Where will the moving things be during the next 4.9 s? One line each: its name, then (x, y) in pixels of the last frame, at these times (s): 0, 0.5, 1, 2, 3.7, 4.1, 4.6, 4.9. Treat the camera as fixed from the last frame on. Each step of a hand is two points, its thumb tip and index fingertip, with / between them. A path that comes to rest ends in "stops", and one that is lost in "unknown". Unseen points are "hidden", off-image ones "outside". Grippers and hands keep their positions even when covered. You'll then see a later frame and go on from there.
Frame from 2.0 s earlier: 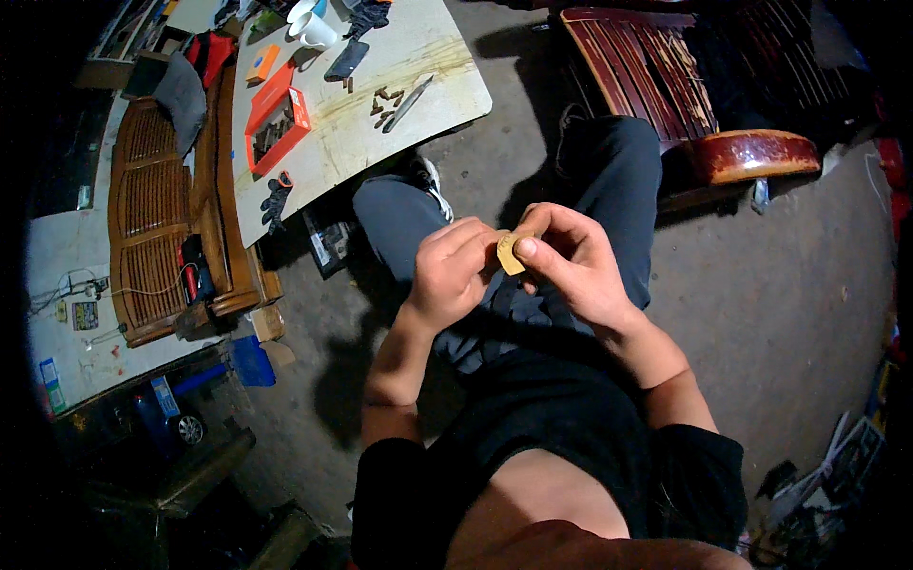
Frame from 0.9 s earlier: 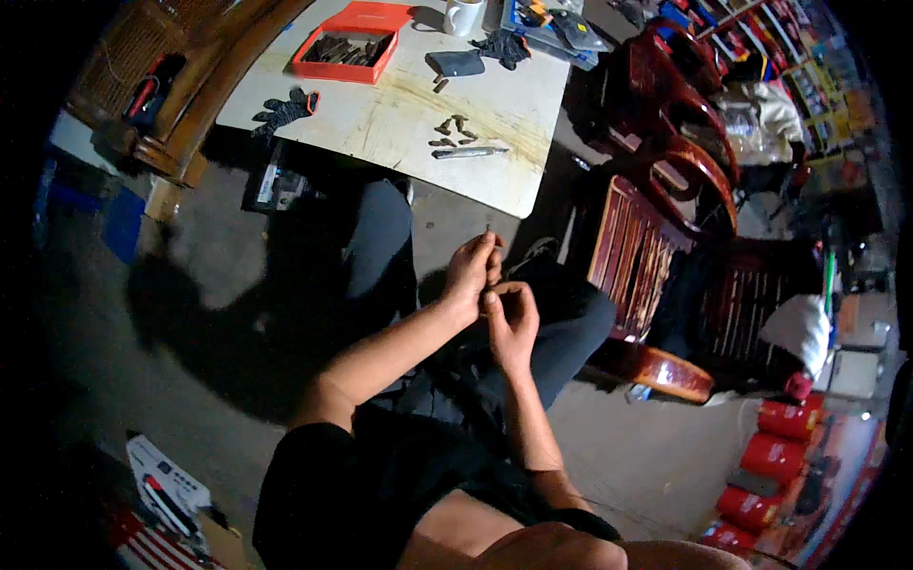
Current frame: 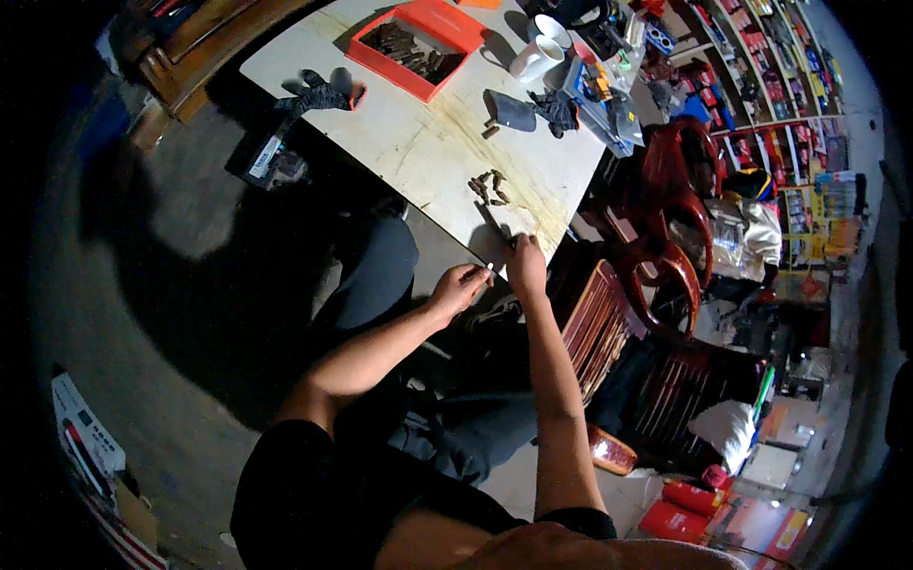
gray utility knife: (498, 225) (570, 371) (561, 486) (575, 536) (563, 534) stops
slim metal tool bit: (482, 275) (522, 348) (523, 388) (524, 491) stops
left hand: (487, 270)/(489, 285) (518, 354)/(514, 353) (521, 459)/(515, 446) (530, 499)/(526, 481) (530, 500)/(522, 478) (528, 493)/(523, 479) stops
right hand: (510, 250)/(516, 245) (546, 355)/(551, 349) (536, 449)/(534, 441) (551, 514)/(562, 503) (534, 510)/(549, 505) stops

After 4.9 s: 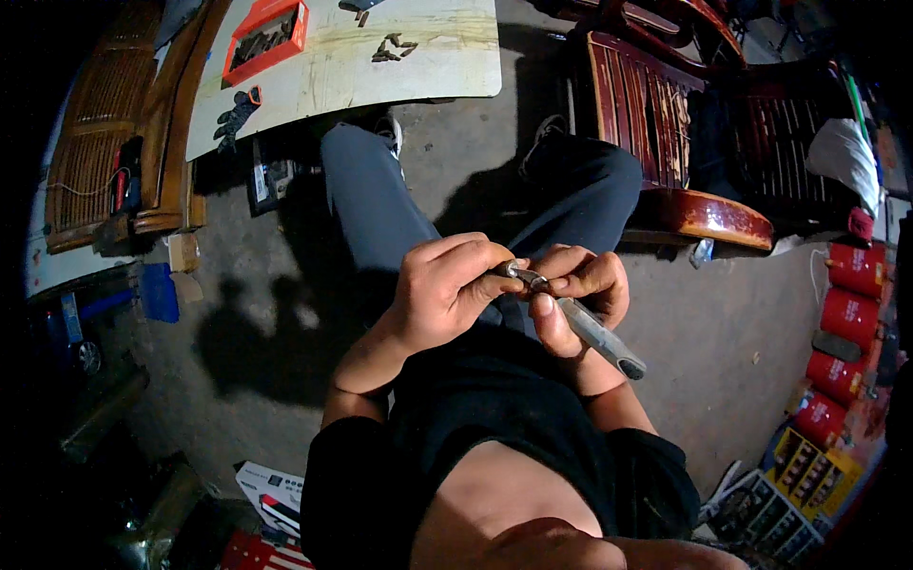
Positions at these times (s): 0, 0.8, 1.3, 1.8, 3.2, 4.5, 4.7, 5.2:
left hand: (521, 277)/(510, 260) (519, 279)/(505, 260) (521, 278)/(507, 261) (520, 274)/(507, 259) (512, 269)/(506, 249) (515, 262)/(511, 239) stops

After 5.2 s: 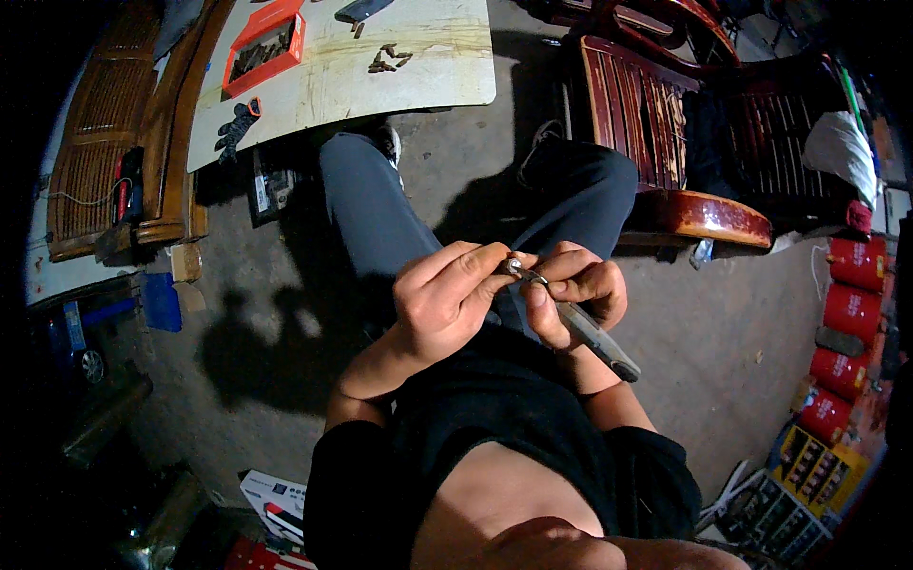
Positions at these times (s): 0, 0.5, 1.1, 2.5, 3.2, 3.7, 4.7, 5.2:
gray utility knife: (582, 326) (586, 324) (579, 326) (583, 328) (583, 326) (587, 260) (426, 67) (426, 67)
slim metal tool bit: (512, 265) (514, 264) (510, 264) (510, 266) (510, 264) (516, 231) (435, 170) (410, 153)
left hand: (505, 265)/(502, 244) (506, 263)/(503, 242) (506, 264)/(502, 242) (506, 266)/(501, 245) (504, 269)/(505, 246) (510, 238)/(509, 222) (441, 177)/(445, 186) (413, 149)/(424, 158)
right hand: (527, 290)/(563, 288) (527, 284)/(565, 283) (523, 287)/(560, 285) (524, 287)/(562, 287) (521, 284)/(560, 285) (547, 228)/(564, 234) (448, 130)/(457, 130) (436, 183)/(439, 183)

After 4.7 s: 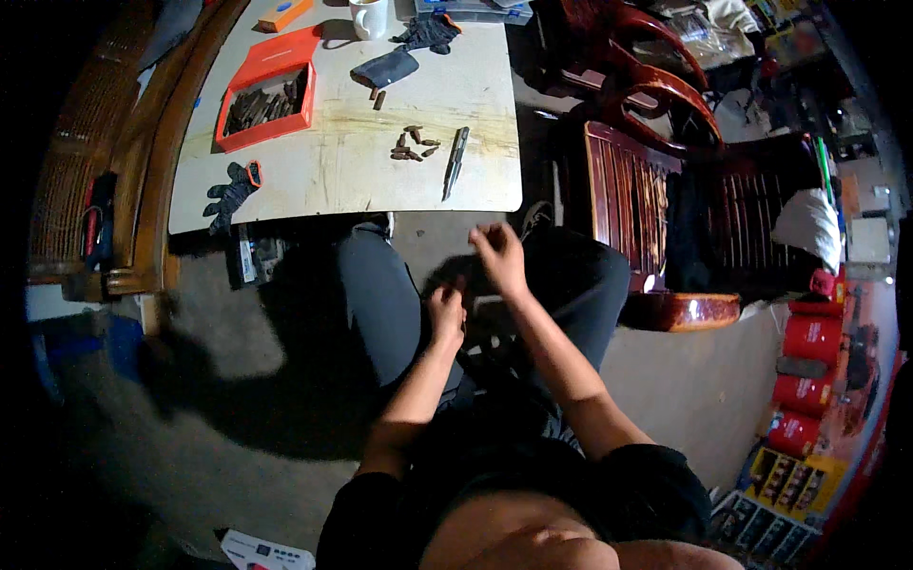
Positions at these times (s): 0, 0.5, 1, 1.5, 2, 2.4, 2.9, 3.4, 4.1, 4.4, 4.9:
small piece of sandpaper: hidden hidden (491, 337) (573, 377) (584, 390) (584, 379) (579, 380) (577, 376) (603, 388) (592, 382) (569, 357)
slim metal tool bit: (478, 295) (442, 264) (440, 298) (530, 378) (551, 395) (551, 376) (544, 374) (540, 365) (565, 385) (563, 379) hidden
left hand: (458, 278)/(460, 286) (447, 262)/(456, 271) (445, 302)/(453, 300) (543, 377)/(538, 369) (571, 393)/(564, 375) (565, 373)/(562, 361) (556, 372)/(553, 363) (551, 369)/(550, 358) (556, 384)/(564, 371) (555, 382)/(564, 368) (544, 365)/(546, 360)
right hand: (472, 233)/(479, 233) (469, 299)/(469, 297) (493, 338)/(492, 331) (575, 386)/(582, 378) (584, 402)/(598, 400) (586, 392)/(598, 391) (578, 382)/(593, 380) (566, 378)/(588, 366) (596, 397)/(589, 381) (586, 387)/(570, 374) (572, 359)/(554, 353)

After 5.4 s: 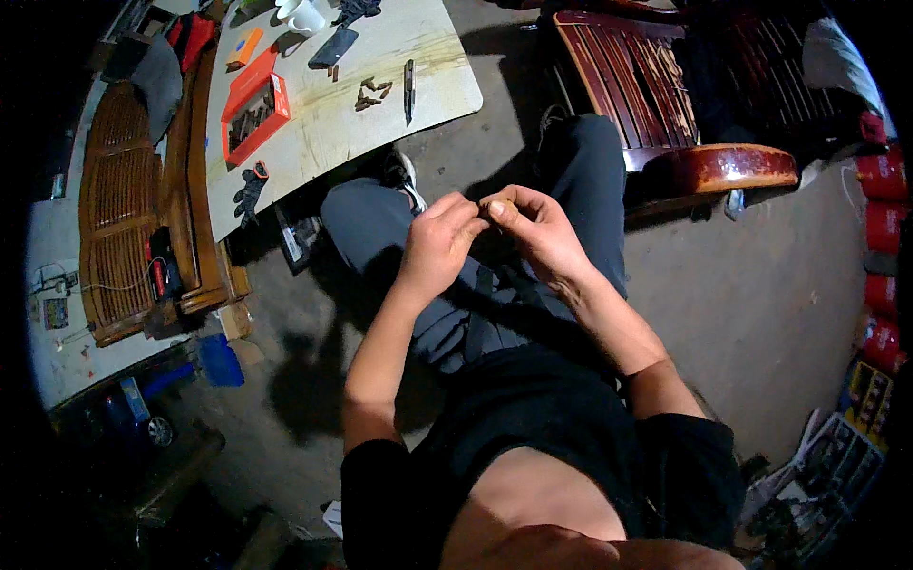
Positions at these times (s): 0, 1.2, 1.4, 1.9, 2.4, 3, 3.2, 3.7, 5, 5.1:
small piece of sandpaper: (491, 208) (521, 224) (522, 222) (517, 214) (532, 223) (527, 219) (529, 222) (522, 218) stops
left hand: (482, 226)/(477, 215) (495, 244)/(491, 231) (494, 237)/(493, 227) (494, 232)/(495, 218) (506, 234)/(502, 219) (507, 239)/(504, 228) (505, 239)/(502, 228) (499, 237)/(498, 227) stops
right hand: (494, 199)/(487, 211) (518, 224)/(496, 222) (513, 223)/(498, 224) (516, 210)/(502, 219) (532, 221)/(524, 219) (523, 222)/(523, 225) (522, 223)/(522, 227) (517, 217)/(518, 222) stops

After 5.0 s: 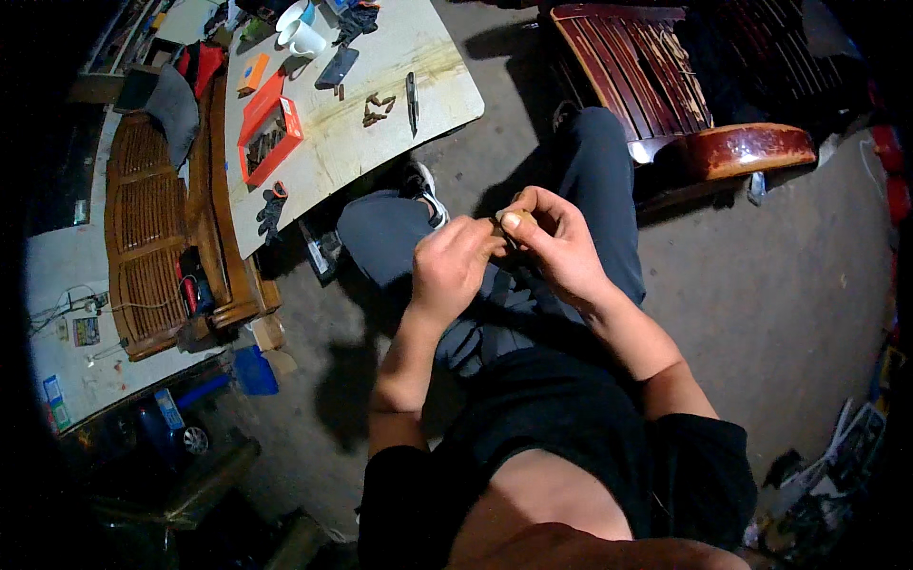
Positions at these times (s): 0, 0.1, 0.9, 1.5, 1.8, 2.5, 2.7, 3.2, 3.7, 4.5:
small piece of sandpaper: (515, 218) (514, 215) (528, 241) (529, 245) (522, 243) (516, 236) (515, 230) (517, 247) (521, 246) (520, 234)
slim metal tool bit: (498, 229) (498, 232) (497, 260) (502, 255) (496, 254) (492, 247) (492, 242) (492, 256) (496, 255) (496, 240)
left hand: (493, 236)/(491, 228) (495, 236)/(492, 227) (506, 263)/(495, 246) (505, 266)/(498, 254) (499, 261)/(491, 251) (501, 261)/(492, 251) (500, 256)/(492, 247) (498, 260)/(490, 251) (503, 264)/(497, 256) (505, 255)/(499, 249)
right hand: (506, 217)/(508, 222) (508, 215)/(509, 221) (517, 246)/(518, 245) (508, 254)/(517, 251) (502, 250)/(510, 247) (502, 241)/(506, 240) (499, 231)/(503, 233) (500, 255)/(509, 246) (505, 253)/(516, 250) (502, 241)/(515, 238)

